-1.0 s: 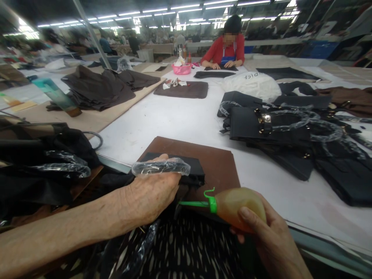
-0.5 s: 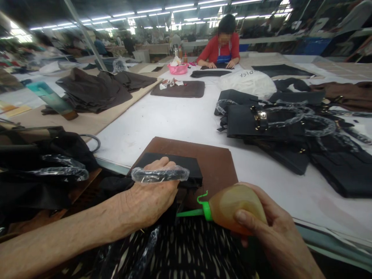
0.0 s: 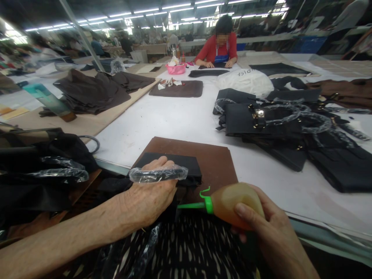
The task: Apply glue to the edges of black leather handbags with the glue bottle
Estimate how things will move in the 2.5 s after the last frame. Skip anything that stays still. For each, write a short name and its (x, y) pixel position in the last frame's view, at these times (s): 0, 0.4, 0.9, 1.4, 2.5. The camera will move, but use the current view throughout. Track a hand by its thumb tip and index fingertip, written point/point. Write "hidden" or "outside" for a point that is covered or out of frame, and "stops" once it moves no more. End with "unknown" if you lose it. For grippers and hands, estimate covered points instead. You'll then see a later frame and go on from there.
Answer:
glue bottle with green nozzle: (234, 205) (234, 207) (232, 205) (240, 211) (222, 179)
black leather handbag: (166, 192) (166, 193) (165, 193) (166, 191) (145, 181)
left hand: (170, 181)/(173, 185) (169, 181)/(174, 185) (170, 181)/(174, 185) (169, 182)/(174, 183) (171, 155)/(169, 160)
right hand: (235, 198)/(234, 187) (236, 199)/(229, 194) (235, 197)/(227, 196) (238, 205)/(241, 189) (221, 183)/(228, 167)

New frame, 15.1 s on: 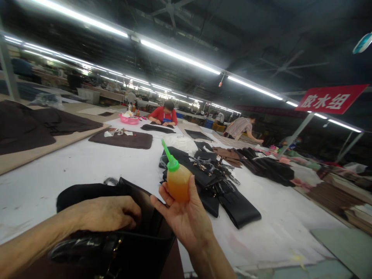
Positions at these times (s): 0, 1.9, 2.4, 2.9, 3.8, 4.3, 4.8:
glue bottle with green nozzle: (179, 182) (179, 203) (194, 208) (177, 205) (173, 212) stops
black leather handbag: (119, 236) (97, 219) outside outside outside outside outside
left hand: (133, 223)/(137, 225) (125, 169)/(126, 170) (98, 217)/(102, 214) (102, 221)/(103, 219) (100, 222)/(100, 224) (101, 220)/(102, 220) (102, 220)/(106, 216)
right hand: (192, 174)/(174, 179) (196, 190)/(166, 204) (193, 208)/(192, 200) (175, 209)/(185, 186) (172, 216)/(180, 194) (172, 214)/(181, 192) (175, 213)/(181, 193)

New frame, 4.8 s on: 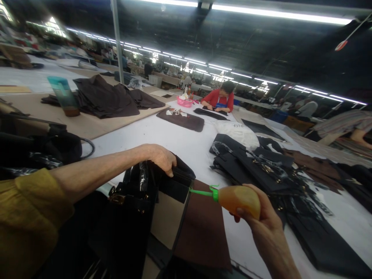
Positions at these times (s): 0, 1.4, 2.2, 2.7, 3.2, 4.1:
glue bottle with green nozzle: (238, 201) (229, 228) (223, 251) (232, 207) (214, 194) (207, 197)
black leather handbag: (145, 217) (145, 222) (145, 221) (152, 196) (158, 175) (149, 189)
right hand: (238, 203)/(246, 186) (226, 232)/(233, 211) (224, 250)/(223, 228) (233, 205)/(230, 199) (214, 192)/(218, 185) (208, 194)/(209, 187)

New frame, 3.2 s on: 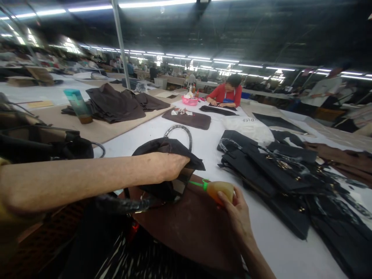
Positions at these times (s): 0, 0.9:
glue bottle with green nozzle: (221, 193) (214, 196)
black leather handbag: (162, 174) (154, 188)
left hand: (176, 170)/(183, 170) (167, 176)/(176, 172)
right hand: (220, 191)/(226, 183) (214, 193)/(216, 186)

